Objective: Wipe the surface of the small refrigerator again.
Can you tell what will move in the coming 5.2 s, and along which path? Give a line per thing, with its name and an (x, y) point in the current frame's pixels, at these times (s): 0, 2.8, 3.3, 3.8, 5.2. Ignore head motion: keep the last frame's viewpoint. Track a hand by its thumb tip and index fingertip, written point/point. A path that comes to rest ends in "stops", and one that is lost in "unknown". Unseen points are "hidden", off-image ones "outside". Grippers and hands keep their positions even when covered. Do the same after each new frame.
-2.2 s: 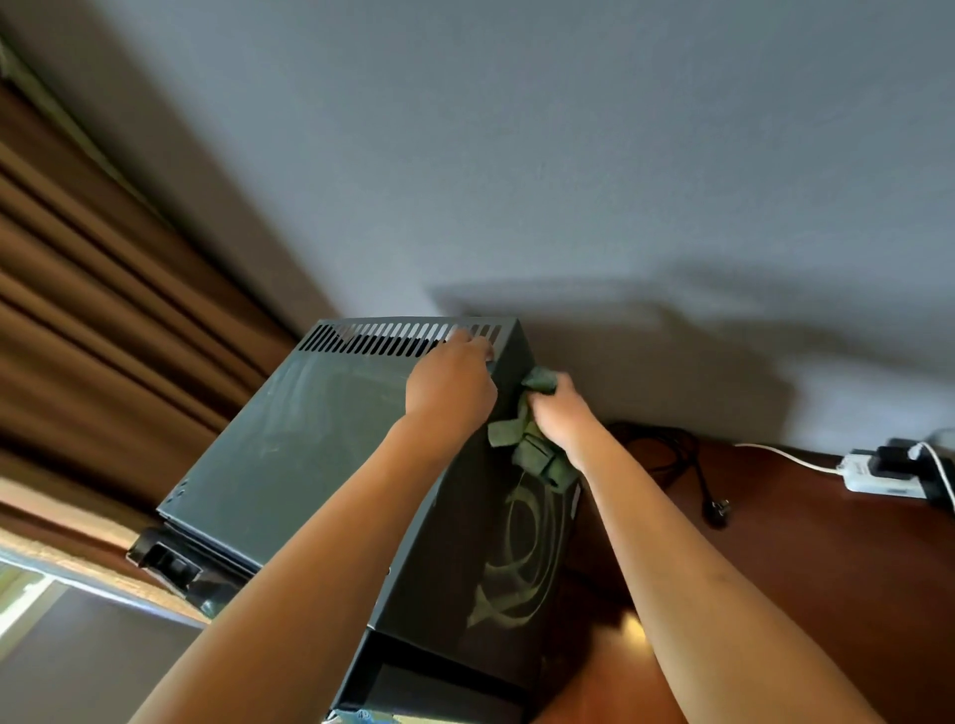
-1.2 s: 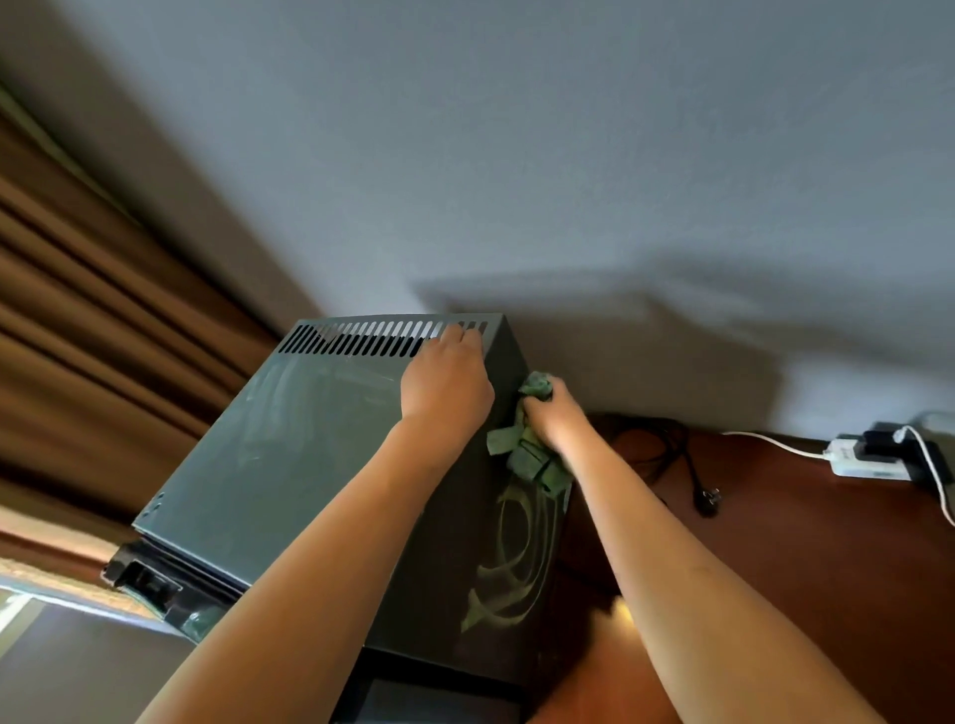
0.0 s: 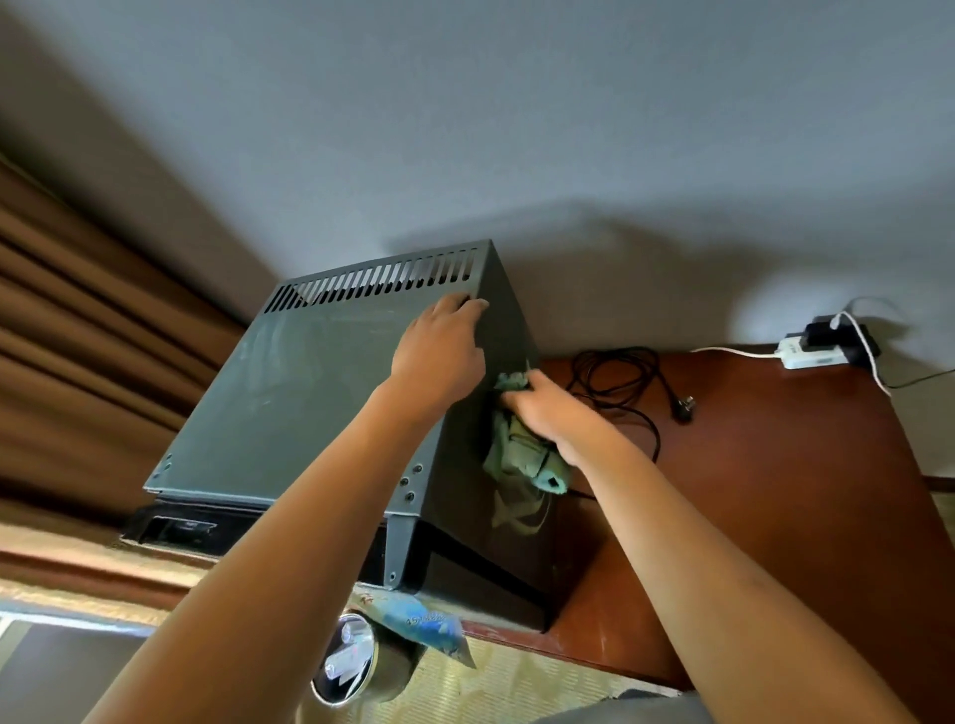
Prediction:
green cleaning cloth: (521, 442) (547, 325) (545, 316) (538, 320) (543, 402)
left hand: (474, 345)/(482, 292) (584, 326)/(562, 344) (577, 324)/(566, 340) (573, 325)/(555, 334) (527, 349)/(526, 314)

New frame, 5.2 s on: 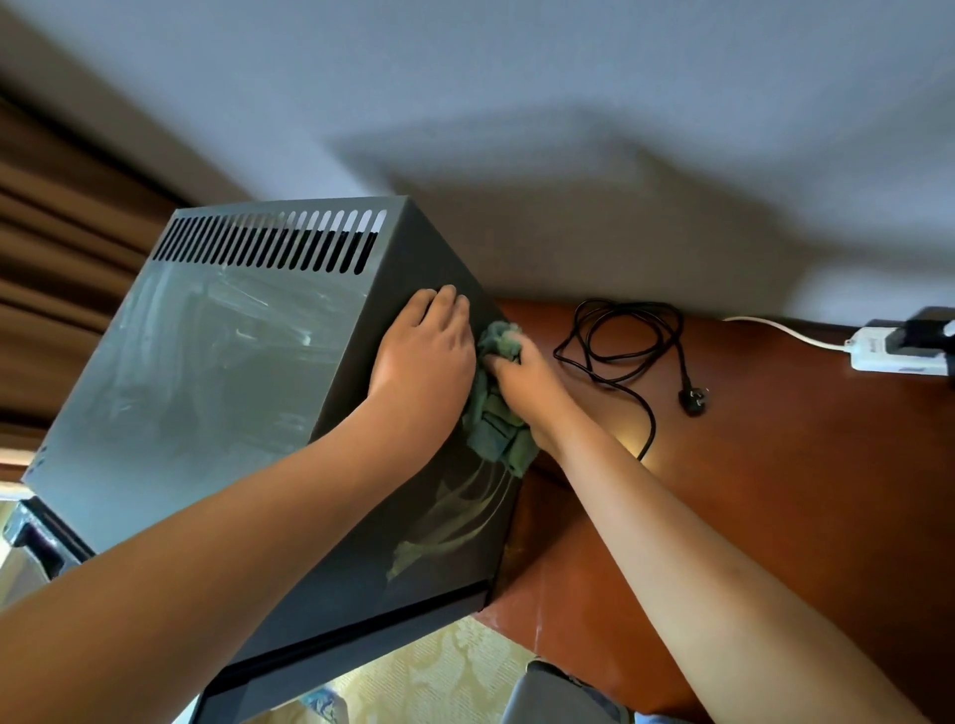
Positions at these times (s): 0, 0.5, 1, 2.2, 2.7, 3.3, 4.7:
green cleaning cloth: (494, 406) (511, 408) (515, 416) (541, 441) (541, 467) (524, 469) (494, 508)
left hand: (460, 361)/(471, 302) (464, 359)/(477, 315) (480, 357)/(493, 331) (494, 362)/(510, 331) (499, 361)/(504, 341) (462, 392)/(468, 357) (425, 406)/(429, 376)
right hand: (486, 357)/(482, 338) (501, 365)/(502, 351) (510, 379)/(507, 360) (531, 411)/(532, 413) (530, 438)/(527, 437) (500, 436)/(494, 418) (477, 468)/(477, 440)

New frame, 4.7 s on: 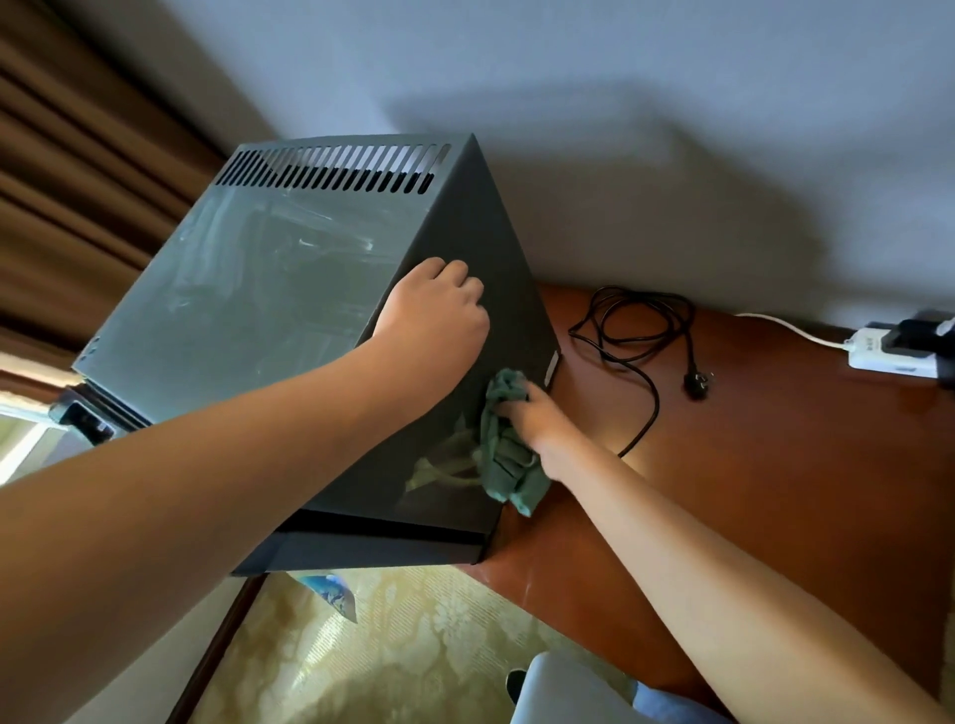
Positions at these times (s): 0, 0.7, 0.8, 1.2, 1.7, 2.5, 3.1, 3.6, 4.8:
green cleaning cloth: (506, 446) (481, 447) (494, 422) (493, 450) (504, 462) (520, 467) (517, 489) (525, 481) (524, 461)
left hand: (464, 324)/(468, 302) (460, 351)/(474, 318) (464, 346)/(475, 318) (472, 373)/(489, 339) (486, 377)/(498, 351) (499, 375)/(510, 355) (509, 374)/(516, 355) (516, 366)/(522, 351) (503, 381)/(512, 358)
right hand: (496, 406)/(496, 384) (479, 405)/(476, 378) (494, 381)/(492, 353) (490, 406)/(486, 381) (494, 418)/(490, 400) (521, 435)/(521, 423) (516, 455)/(512, 449) (522, 449)/(519, 446) (512, 421)/(509, 416)

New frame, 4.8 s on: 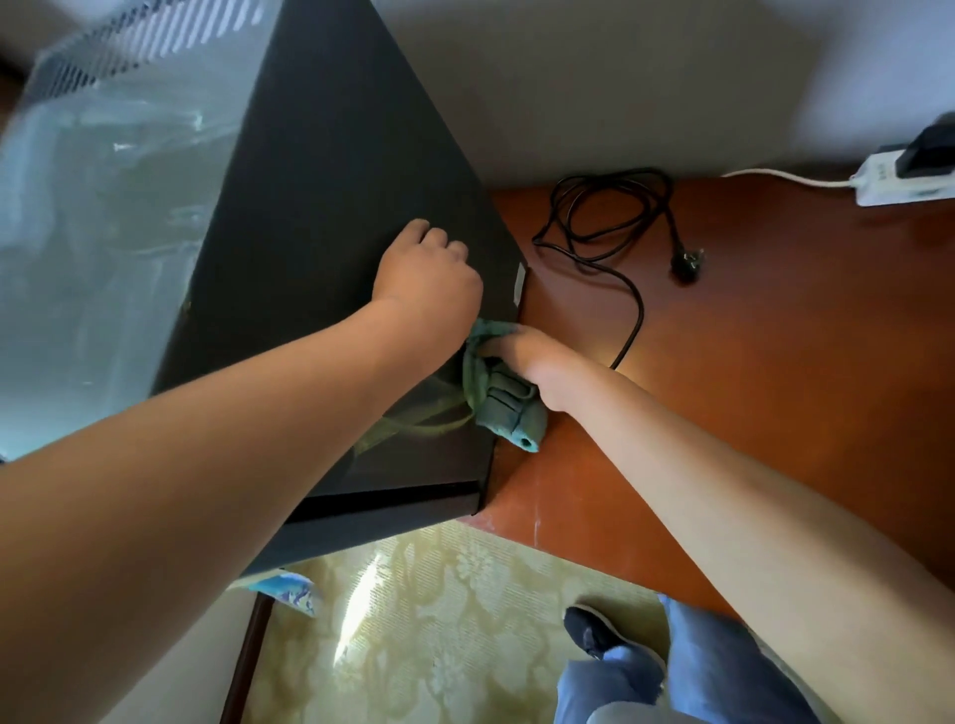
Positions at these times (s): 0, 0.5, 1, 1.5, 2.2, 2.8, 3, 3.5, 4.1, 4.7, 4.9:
green cleaning cloth: (503, 391) (474, 463) (466, 475) (469, 534) (456, 498) (452, 517) (425, 556) (396, 577) (350, 564) (403, 482) (424, 540)
left hand: (454, 298)/(461, 269) (409, 348)/(411, 308) (399, 364)/(405, 325) (408, 358)/(417, 319) (392, 339)/(409, 295) (376, 349)/(398, 312) (374, 353)/(396, 310) (356, 348)/(393, 312) (339, 329)/(381, 310) (355, 323)/(388, 299) (364, 318)/(395, 296)
right hand: (480, 348)/(477, 345) (467, 428)/(456, 403) (460, 436)/(449, 413) (456, 494)/(450, 479) (457, 465)/(442, 447) (452, 484)/(437, 458) (408, 514)/(403, 486) (372, 525)/(370, 495) (332, 498)/(332, 499) (386, 413)/(368, 404) (414, 485)/(402, 484)

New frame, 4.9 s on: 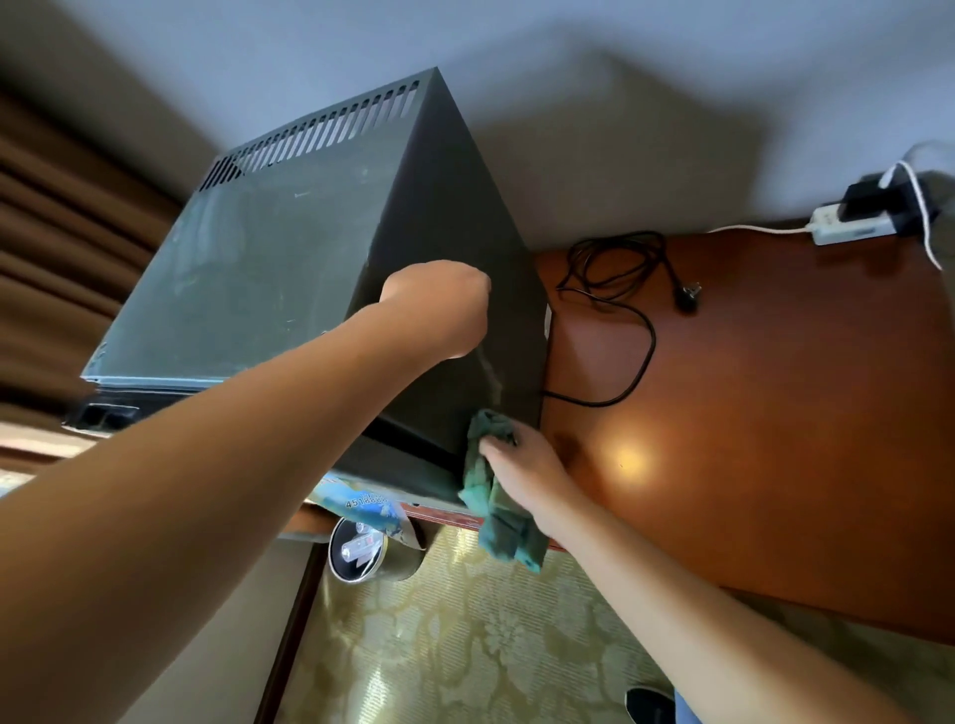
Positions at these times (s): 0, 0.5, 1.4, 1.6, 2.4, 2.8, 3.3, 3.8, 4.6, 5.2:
green cleaning cloth: (494, 493) (506, 462) (505, 387) (513, 456) (471, 415) (323, 304) (301, 337) (358, 297) (367, 170) (331, 296)
left hand: (454, 304)/(472, 295) (471, 305)/(488, 291) (517, 257)/(526, 249) (511, 249)/(523, 239) (456, 203)/(492, 185) (237, 120)/(301, 104) (124, 216)/(185, 192) (262, 267)/(277, 261) (282, 145)/(291, 144) (244, 268)/(256, 276)
right hand: (485, 445)/(473, 447) (497, 416)/(489, 407) (499, 344)/(503, 325) (509, 421)/(506, 403) (450, 355)/(449, 344) (262, 223)/(262, 221) (199, 306)/(195, 240) (312, 273)/(289, 261) (312, 140)/(290, 154) (254, 284)/(240, 273)

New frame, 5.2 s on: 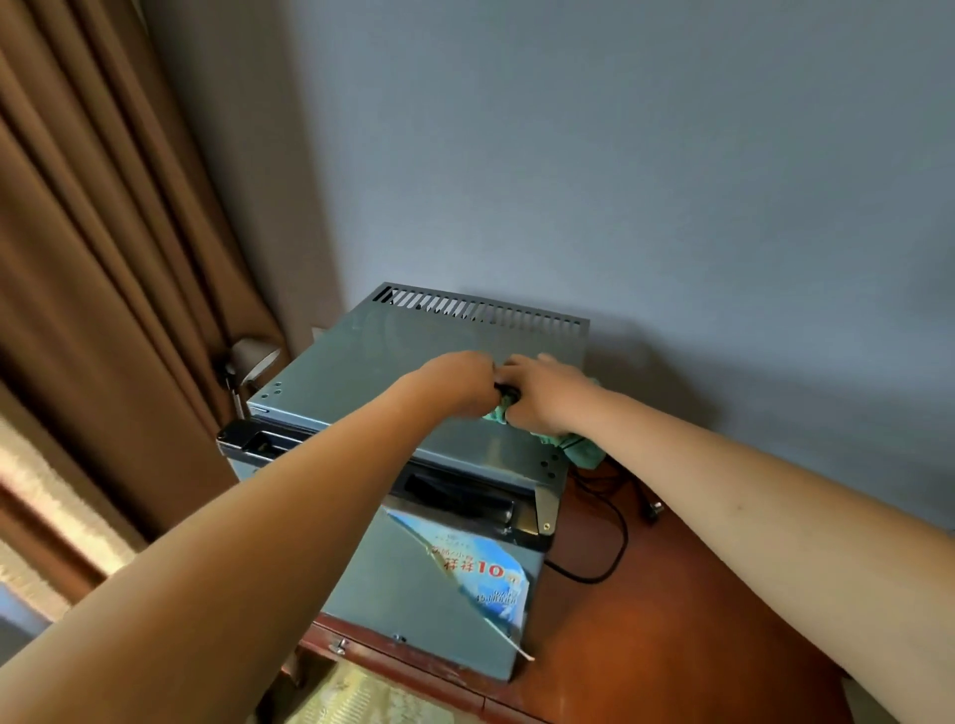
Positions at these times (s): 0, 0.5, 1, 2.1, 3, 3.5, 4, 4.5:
green cleaning cloth: (551, 433) (526, 433) (499, 360) (465, 473) (439, 342) (435, 344) (416, 416) (405, 415)
left hand: (488, 390)/(479, 395) (472, 385)/(458, 397) (461, 320)/(460, 326) (416, 443)/(413, 428) (396, 309)/(387, 321) (395, 315)/(384, 327) (360, 388)/(352, 400) (341, 381)/(340, 390)
right hand: (509, 406)/(481, 391) (486, 401)/(461, 377) (468, 328)/(449, 320) (432, 453)/(403, 420) (412, 315)/(384, 310) (402, 323)/(384, 319) (364, 393)/(352, 382) (353, 395)/(338, 377)

